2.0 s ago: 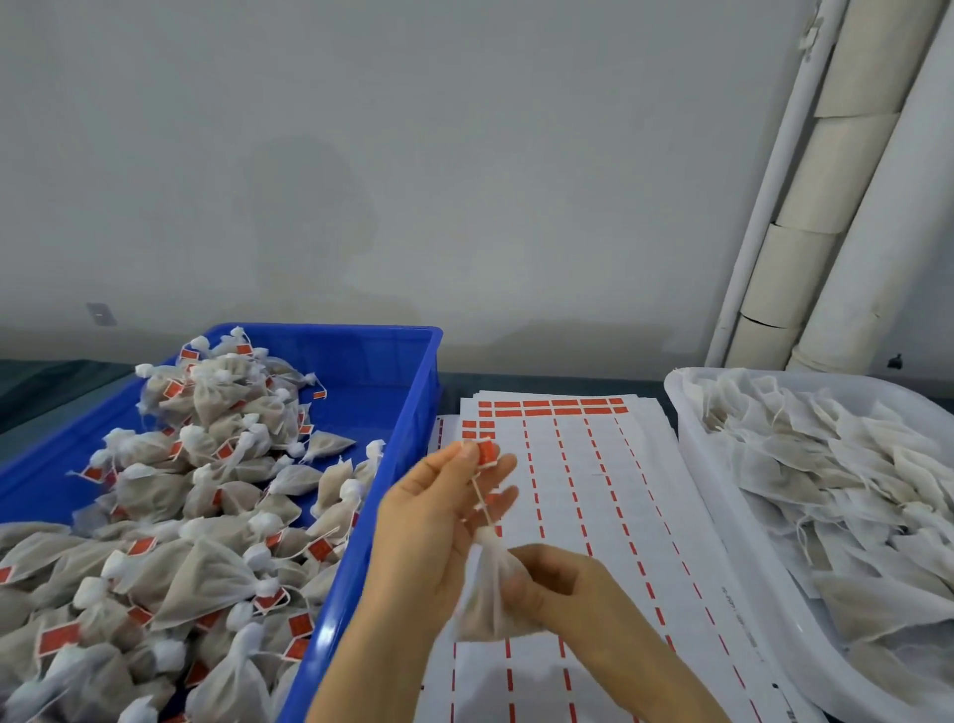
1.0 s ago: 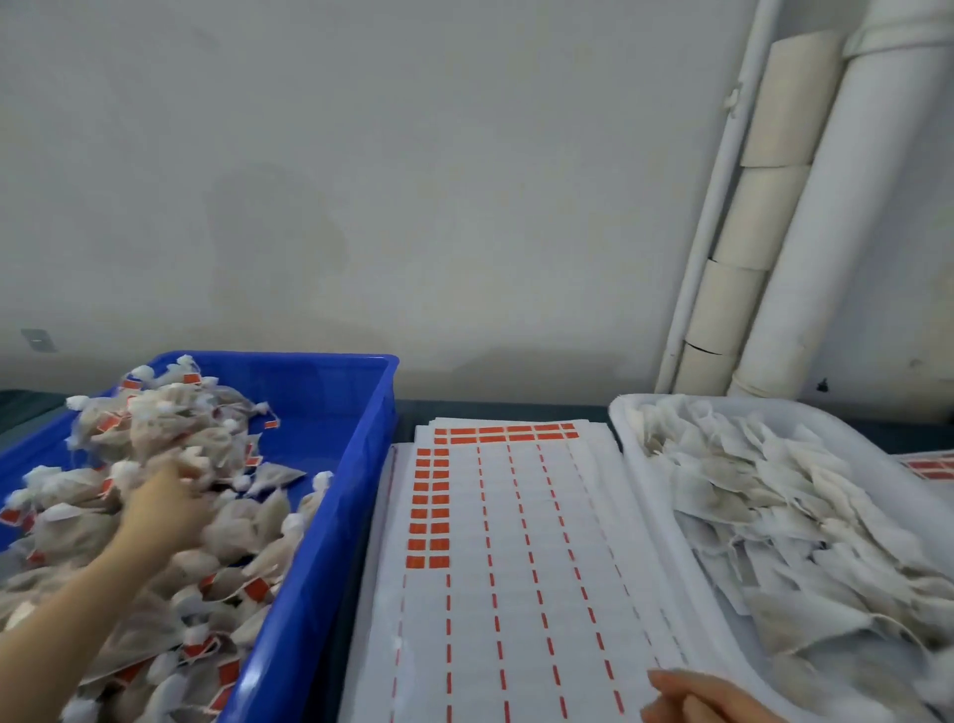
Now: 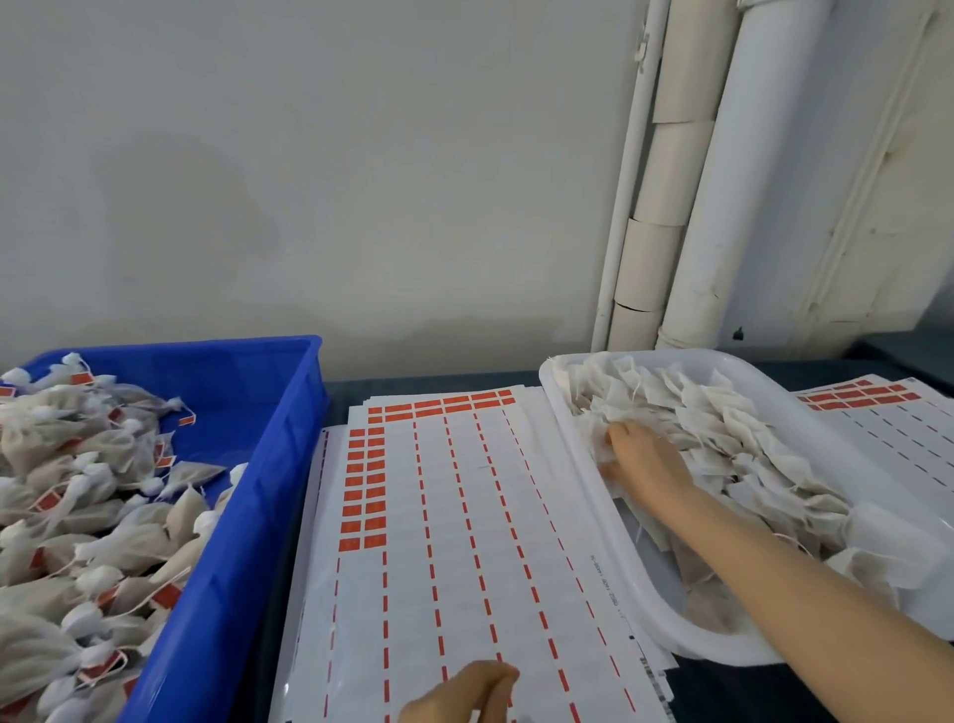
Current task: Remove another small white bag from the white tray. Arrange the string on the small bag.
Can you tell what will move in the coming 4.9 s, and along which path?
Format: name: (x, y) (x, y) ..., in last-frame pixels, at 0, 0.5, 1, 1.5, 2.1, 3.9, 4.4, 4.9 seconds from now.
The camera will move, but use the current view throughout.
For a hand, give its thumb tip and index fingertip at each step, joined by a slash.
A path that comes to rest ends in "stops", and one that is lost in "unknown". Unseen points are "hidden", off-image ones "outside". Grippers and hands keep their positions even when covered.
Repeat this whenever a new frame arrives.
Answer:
small white drawstring bag: (599, 444) (631, 458) (487, 526) (397, 632) (386, 625) (386, 646) (372, 689) (401, 616)
left hand: (497, 640)/(510, 622) (541, 615)/(550, 607) (460, 475)/(482, 462) (414, 537)/(419, 494) (405, 525)/(416, 499) unknown
right hand: (618, 453)/(613, 437) (636, 433)/(641, 451) (509, 467)/(493, 468) (388, 533)/(343, 524) (411, 500)/(414, 508) (392, 572)/(383, 588) (439, 624)/(446, 629) (400, 645)/(399, 646)

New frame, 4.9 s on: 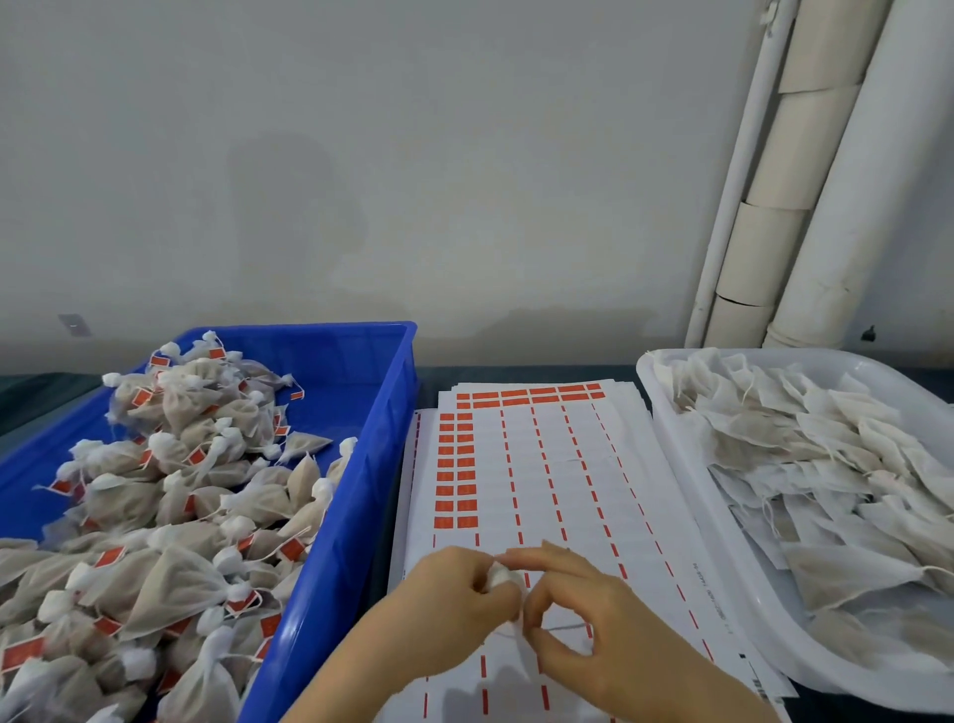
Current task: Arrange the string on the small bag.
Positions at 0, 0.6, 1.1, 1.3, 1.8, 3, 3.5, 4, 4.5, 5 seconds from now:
small white drawstring bag: (507, 596) (524, 596) (522, 600) (530, 603) (558, 666) hidden hidden (528, 643) (519, 650) (507, 665)
left hand: (515, 571)/(517, 599) (507, 556)/(512, 598) (512, 549)/(539, 568) (517, 574)/(534, 609) (526, 610)/(531, 626) unknown
right hand: (507, 624)/(508, 625) (515, 638)/(518, 640) (522, 672)/(531, 681) (546, 636)/(555, 647) (536, 614)/(533, 630) unknown

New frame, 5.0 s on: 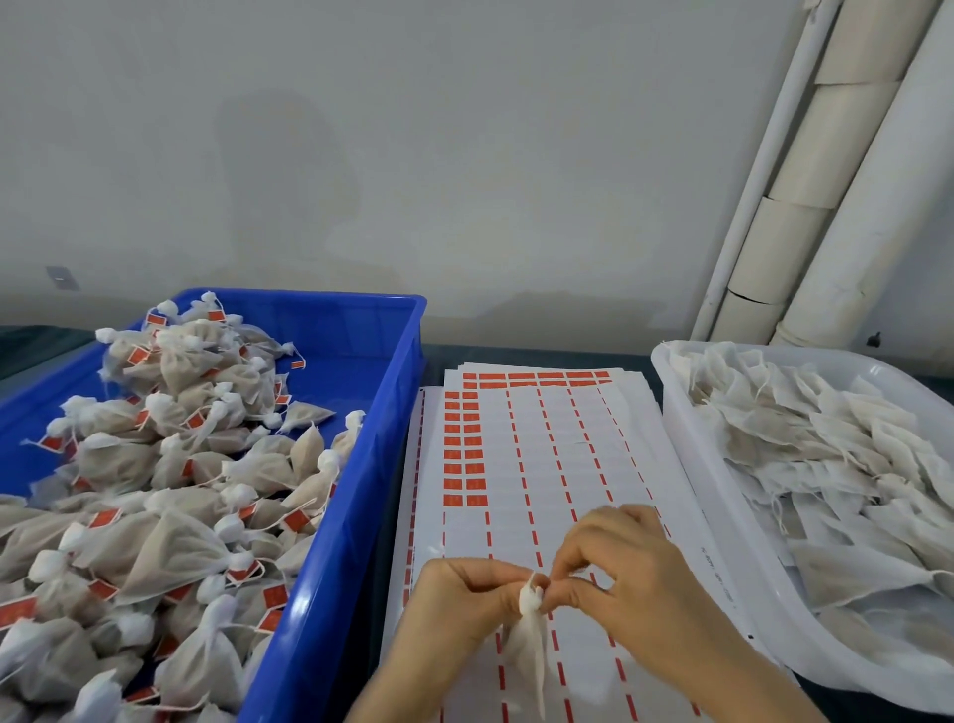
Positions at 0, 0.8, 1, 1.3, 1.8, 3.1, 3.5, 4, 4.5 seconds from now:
small white drawstring bag: (526, 648) (533, 583) (540, 586) (545, 575) (538, 595) (560, 612) (562, 584) (571, 595) (563, 611)
left hand: (552, 584)/(558, 577) (536, 516)/(540, 526) (531, 502)/(538, 511) (522, 502)/(534, 513) (520, 505)/(550, 509) (575, 557)/(574, 534) (548, 520)/(552, 486) (594, 582)/(569, 498) (602, 588)/(575, 525)
right hand: (529, 601)/(557, 587) (532, 542)/(537, 509) (542, 526)/(547, 506) (539, 516)/(532, 483) (543, 491)/(530, 513) (600, 443)/(615, 466) (598, 464)/(601, 493) (630, 433)/(622, 456) (615, 417)/(628, 451)

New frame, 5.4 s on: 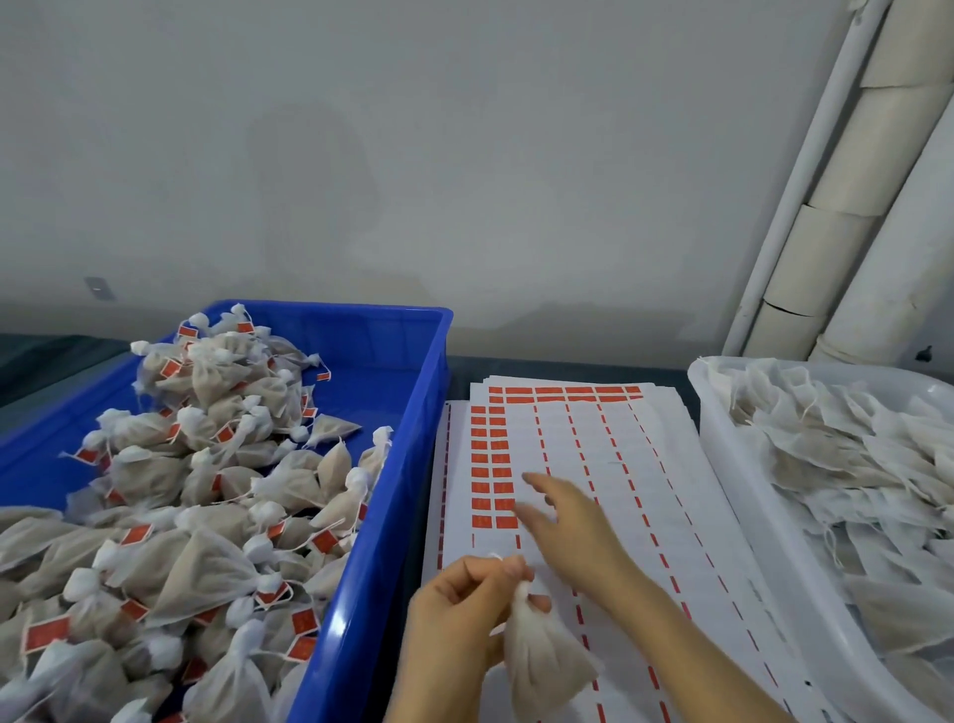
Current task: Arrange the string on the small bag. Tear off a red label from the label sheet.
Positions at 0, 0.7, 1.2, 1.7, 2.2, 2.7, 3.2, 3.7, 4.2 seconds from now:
small white drawstring bag: (543, 659) (502, 632) (510, 644) (508, 646) (506, 652) (509, 639) stops
white sheet of red labels: (590, 549) (615, 563) (621, 563) (624, 566) (612, 564) (619, 546) stops
red sticker label: (493, 522) (493, 522) (493, 522) (493, 522) (493, 522) (543, 524) (537, 520) stops
left hand: (527, 572)/(528, 587) (468, 527)/(466, 527) (513, 528)/(483, 516) (502, 542)/(472, 533) (481, 527)/(475, 520) (499, 526)/(497, 514) (504, 529)/(505, 517) stops
right hand: (509, 500)/(518, 468) (517, 564)/(555, 502) (551, 548)/(575, 505) (573, 550)/(590, 513) (558, 546)/(573, 506) (506, 534)/(516, 503) (505, 528)/(506, 514) (518, 520)/(522, 517) (509, 523)/(516, 515)

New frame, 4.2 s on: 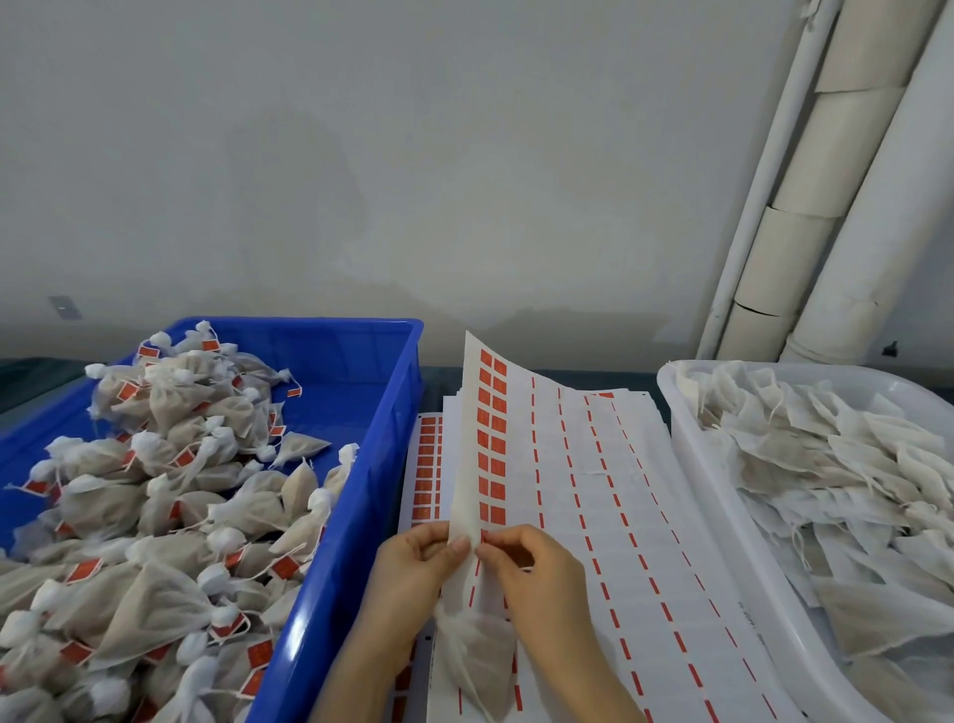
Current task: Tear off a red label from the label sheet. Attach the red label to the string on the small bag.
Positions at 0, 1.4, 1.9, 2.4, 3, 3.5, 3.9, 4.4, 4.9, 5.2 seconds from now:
small white drawstring bag: (477, 656) (504, 660) (540, 658) (533, 643) (533, 632) (547, 632) (557, 632) (548, 647) stops
white sheet of red labels: (581, 553) (588, 571) stops
red sticker label: (489, 537) (561, 474) (547, 472) (574, 457) (605, 501) (569, 533) stops
left hand: (468, 542)/(473, 530) (501, 540)/(456, 447) (544, 535)/(499, 423) (551, 548)/(531, 484) (544, 522)/(553, 529) (552, 519)/(566, 515) (559, 529)/(567, 520) (561, 526)/(573, 514) (550, 514)/(567, 507) (549, 520)/(571, 513)
right hand: (475, 540)/(481, 531) (533, 531)/(539, 480) (514, 539)/(523, 478) (525, 504)/(547, 460) (598, 507)/(610, 455) (574, 526)/(573, 518) (568, 521)/(581, 511) (567, 523)/(579, 519) stops

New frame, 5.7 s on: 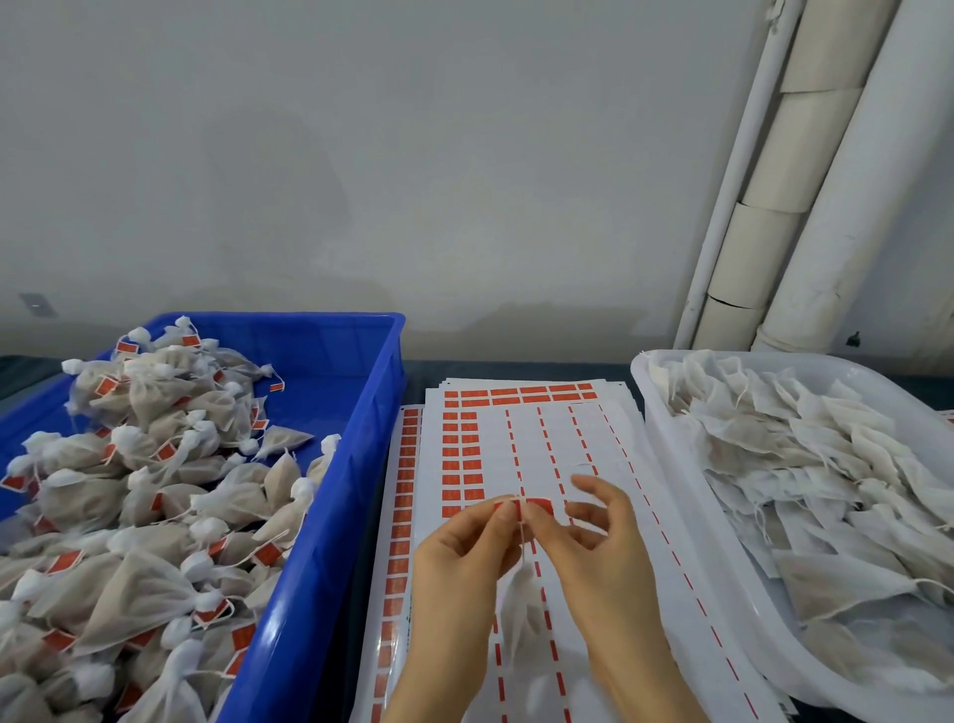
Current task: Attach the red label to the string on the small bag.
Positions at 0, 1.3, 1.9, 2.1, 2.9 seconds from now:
small white drawstring bag: (519, 611) (504, 609) (506, 624) (512, 634) (506, 624)
red sticker label: (526, 508) (516, 517) (518, 528) (517, 527) (513, 511)
left hand: (512, 499)/(526, 490) (503, 511)/(521, 518) (526, 530)/(505, 486) (529, 533)/(493, 501) (512, 519)/(528, 516)
right hand: (533, 494)/(560, 479) (511, 523)/(508, 514) (510, 536)/(517, 535) (509, 532)/(514, 529) (503, 508)/(506, 498)

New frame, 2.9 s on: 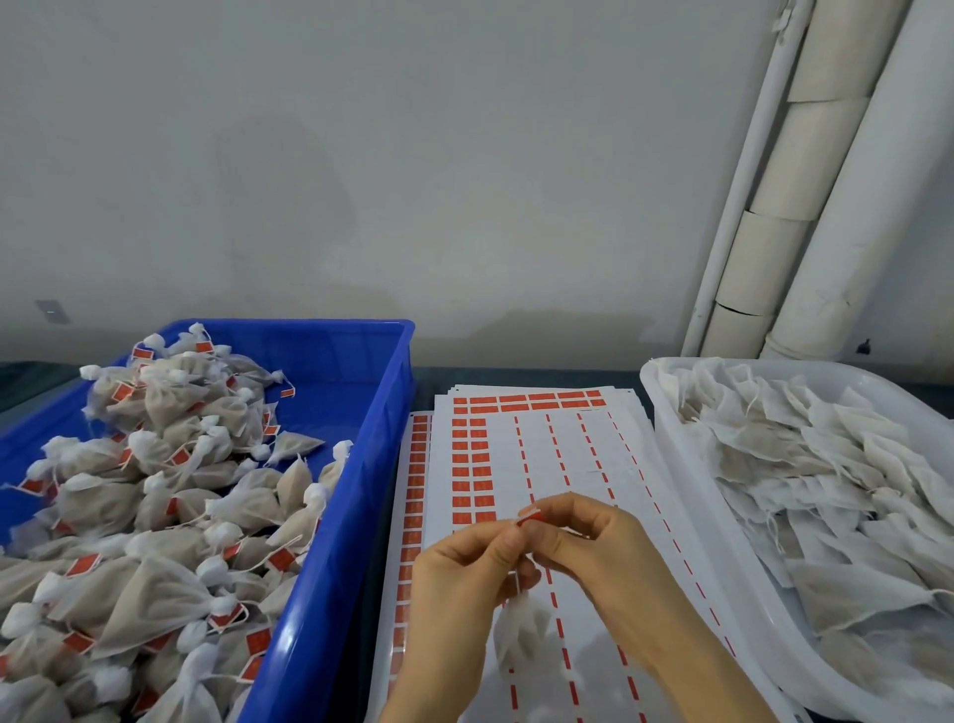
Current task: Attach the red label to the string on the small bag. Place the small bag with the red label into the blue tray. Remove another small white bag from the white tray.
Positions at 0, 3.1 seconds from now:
right hand: (516, 514)/(519, 505) (807, 419)/(801, 447)

